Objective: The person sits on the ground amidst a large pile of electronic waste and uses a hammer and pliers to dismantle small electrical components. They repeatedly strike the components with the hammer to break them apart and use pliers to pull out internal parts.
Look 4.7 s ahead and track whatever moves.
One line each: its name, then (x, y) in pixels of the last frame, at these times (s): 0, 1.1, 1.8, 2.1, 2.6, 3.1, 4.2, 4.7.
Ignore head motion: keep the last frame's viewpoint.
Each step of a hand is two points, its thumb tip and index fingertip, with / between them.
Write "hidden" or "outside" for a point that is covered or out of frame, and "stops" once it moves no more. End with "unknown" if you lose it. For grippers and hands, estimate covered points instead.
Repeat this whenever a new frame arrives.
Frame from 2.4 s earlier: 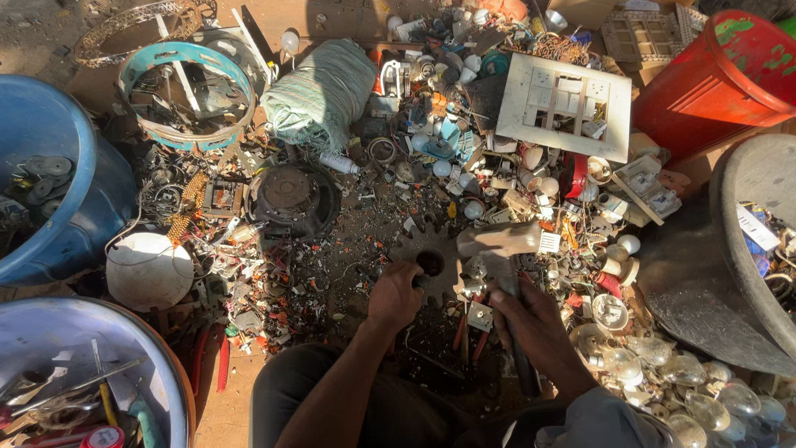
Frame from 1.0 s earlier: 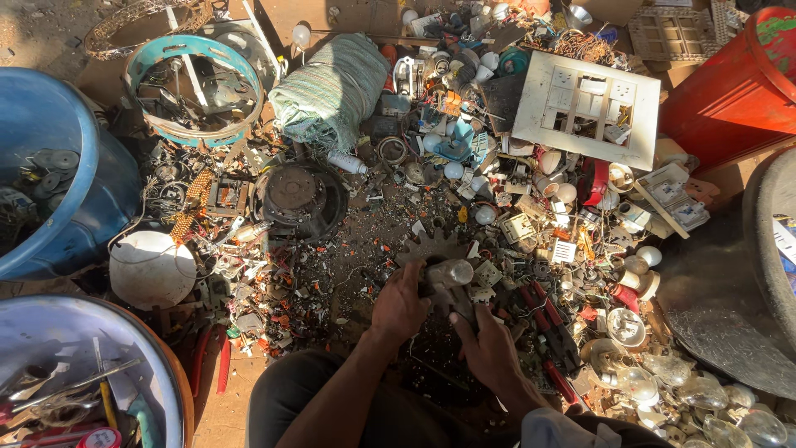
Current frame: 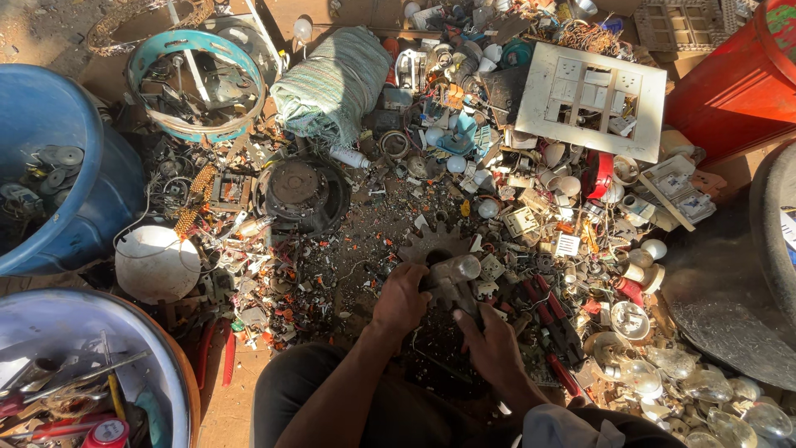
metal hammer: (465, 299) (475, 309) (463, 307) (460, 305) (459, 306) (453, 310) (484, 322) (474, 307)
small dark electrical component with metal contacts: (425, 284) (428, 289) (427, 288) hidden hidden hidden (425, 293) (384, 268)
left hand: (429, 298)/(425, 271) (430, 305)/(426, 277) (428, 307)/(422, 274) (421, 307)/(419, 276) (417, 289)/(417, 289) (416, 292)/(416, 289) (428, 303)/(425, 286) (390, 270)/(389, 266)
right hand: (458, 314)/(463, 320) (466, 329)/(473, 328) (459, 326)/(469, 323) (452, 321)/(469, 328) (455, 325)/(465, 328) (449, 327)/(467, 324) (471, 310)/(471, 319) (467, 325)/(474, 324)

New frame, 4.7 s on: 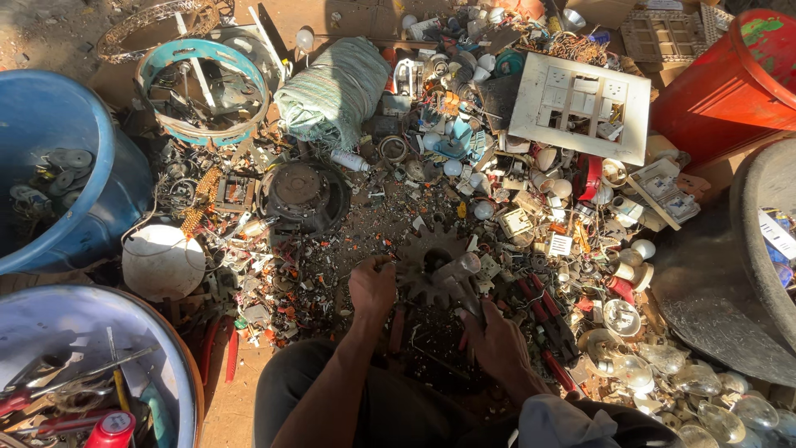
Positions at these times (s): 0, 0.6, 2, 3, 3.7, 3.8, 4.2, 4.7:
metal hammer: (470, 300) (503, 299) (505, 297) (458, 299) (456, 291) (467, 306) (471, 316) (458, 317)
small dark electrical component with metal contacts: (383, 265) (410, 260) hidden hidden hidden (398, 280) (412, 299) (381, 293)
left hand: (389, 266)/(387, 263) (413, 259)/(412, 256) (428, 266)/(420, 266) (407, 292)/(404, 297) (405, 287)/(401, 289) (407, 278)/(402, 274) (424, 303)/(422, 304) (376, 290)/(368, 284)
right hand: (464, 317)/(471, 316) (496, 291)/(490, 303) (499, 284)/(491, 290) (453, 311)/(466, 282) (450, 310)/(460, 296) (455, 308)/(460, 308) (454, 316)/(465, 321) (446, 325)/(465, 320)

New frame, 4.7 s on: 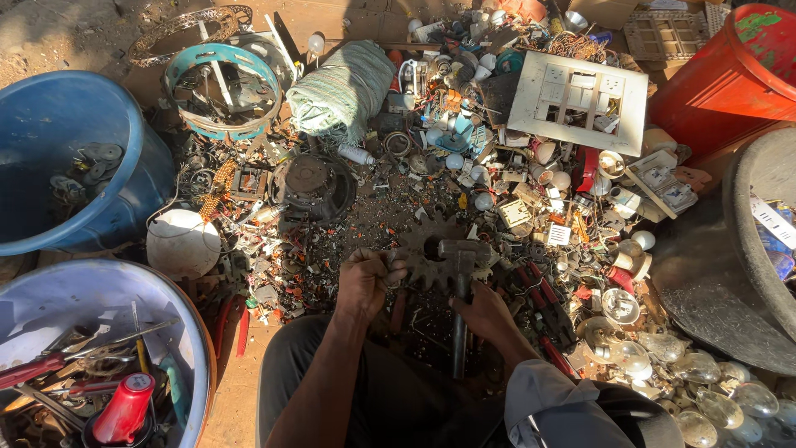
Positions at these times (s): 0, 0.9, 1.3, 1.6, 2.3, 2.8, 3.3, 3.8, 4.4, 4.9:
metal hammer: (461, 295) (469, 294) (469, 294) (471, 293) (474, 291) (463, 281) (466, 275) (461, 279) (468, 277) (460, 305)
small dark electrical component with metal contacts: (388, 268) hidden hidden hidden hidden hidden hidden hidden hidden (432, 293)
left hand: (384, 265)/(376, 258) (415, 300)/(414, 300) (412, 311)/(406, 311) (422, 299)/(416, 301) (431, 276)/(422, 273) (427, 273)/(422, 267) (426, 272)/(420, 271) (427, 269)/(422, 271) (426, 272)/(419, 277) (429, 286)/(434, 289)
right hand: (450, 301)/(469, 298) (456, 297)/(461, 294) (456, 299)/(463, 295) (458, 300)/(464, 296) (460, 295)/(464, 294) (461, 298)/(474, 282) (464, 294)/(473, 275) (460, 296)/(474, 270) (463, 295)/(474, 279) (449, 310)/(458, 297)

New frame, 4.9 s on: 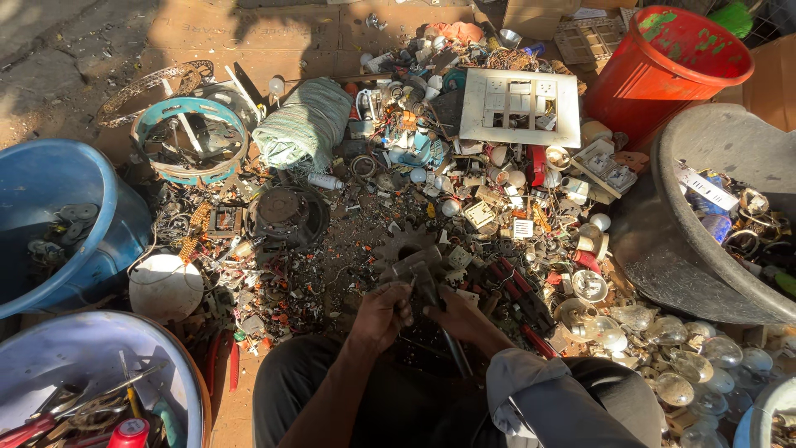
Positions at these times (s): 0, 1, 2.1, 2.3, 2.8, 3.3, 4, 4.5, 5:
metal hammer: (435, 302) (397, 281) stops
red-handled pliers: hidden hidden (501, 295) (487, 292) (425, 318) (418, 318) (408, 319) (415, 312) (433, 300)
small dark electrical component with metal contacts: (407, 294) (400, 288) (404, 278) (405, 279) (398, 275) (396, 275) (393, 276) (392, 274) (398, 281)
left hand: (402, 288)/(407, 290) (401, 280)/(404, 283) (404, 269)/(415, 274) (402, 268)/(412, 270) (394, 267)/(395, 272) (388, 265)/(396, 271) (379, 268)/(397, 270) (375, 265)/(390, 255) (386, 261)/(404, 274)
right hand: (425, 309)/(433, 296) (470, 302)/(483, 282) (498, 307)/(500, 297) (482, 329)/(475, 300) (428, 348)/(417, 334) (410, 342)/(412, 347) (400, 346)/(402, 339) (416, 341)/(417, 313) (420, 329)/(424, 318)

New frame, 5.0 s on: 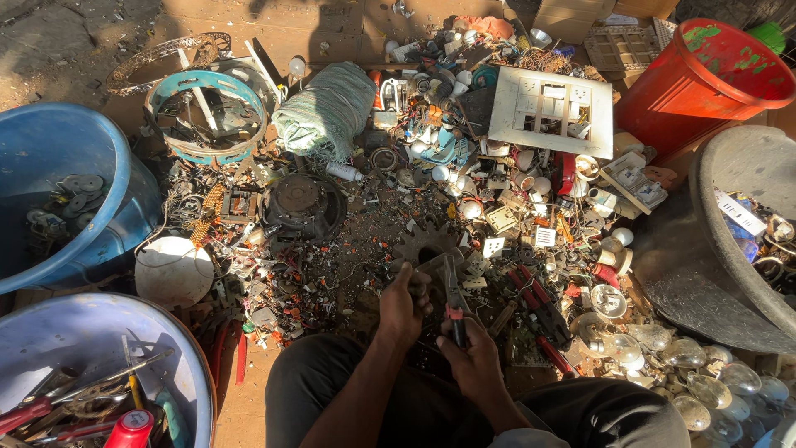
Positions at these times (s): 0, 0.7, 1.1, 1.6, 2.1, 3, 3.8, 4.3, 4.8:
red-handled pliers: (455, 311) (461, 290) (475, 286) (447, 316) (436, 324) (437, 325) (432, 323) (461, 317) hidden
small dark electrical component with metal contacts: (417, 287) (446, 308) (452, 305) (421, 281) (418, 283) (417, 282) (411, 285) (396, 290) (445, 258)
left hand: (406, 266)/(424, 281) (447, 307)/(469, 292) (448, 296)/(451, 293) (419, 274)/(427, 275) (404, 273)/(426, 277) (398, 270)/(417, 274) (384, 269)/(414, 272) (378, 268)/(400, 268) (424, 227)/(455, 240)
right hand: (440, 340)/(445, 329) (452, 313)/(457, 299) (459, 306)/(460, 301) (440, 347)/(448, 343) (430, 357)/(432, 344) (431, 358)/(427, 353) (432, 362)/(430, 331) (450, 349)/(449, 323) (385, 348)/(382, 343)

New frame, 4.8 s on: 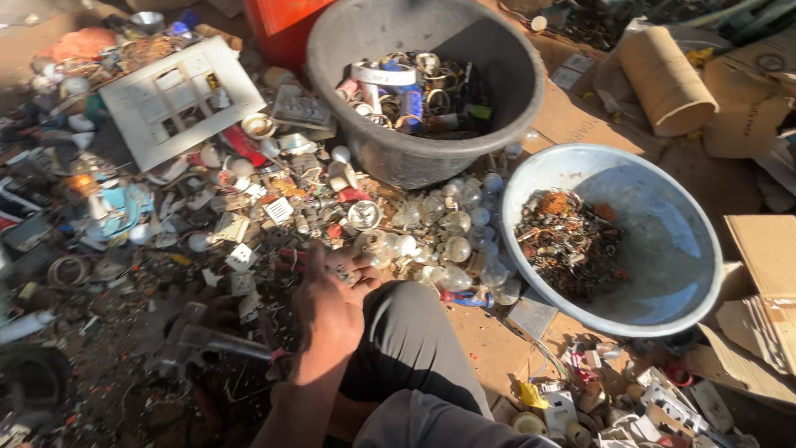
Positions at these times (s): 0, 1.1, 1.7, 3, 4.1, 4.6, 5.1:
red-handled pliers: hidden (456, 289) (502, 274) (462, 301) stops
small white socket module: (249, 306) (249, 306) hidden (301, 354) (337, 339) (341, 349) (342, 350)
left hand: (314, 245)/(355, 251) (314, 299)/(319, 311) (443, 292)/(436, 282) (336, 288)/(346, 297) (353, 293)/(376, 302) (366, 298)/(389, 316) (366, 302)/(385, 323)
right hand: (308, 371)/(306, 366) (439, 315)/(440, 314) (478, 281)/(478, 283) (449, 321)/(446, 317) (386, 351)/(384, 338) (398, 344)/(386, 349) (388, 358)/(388, 342)

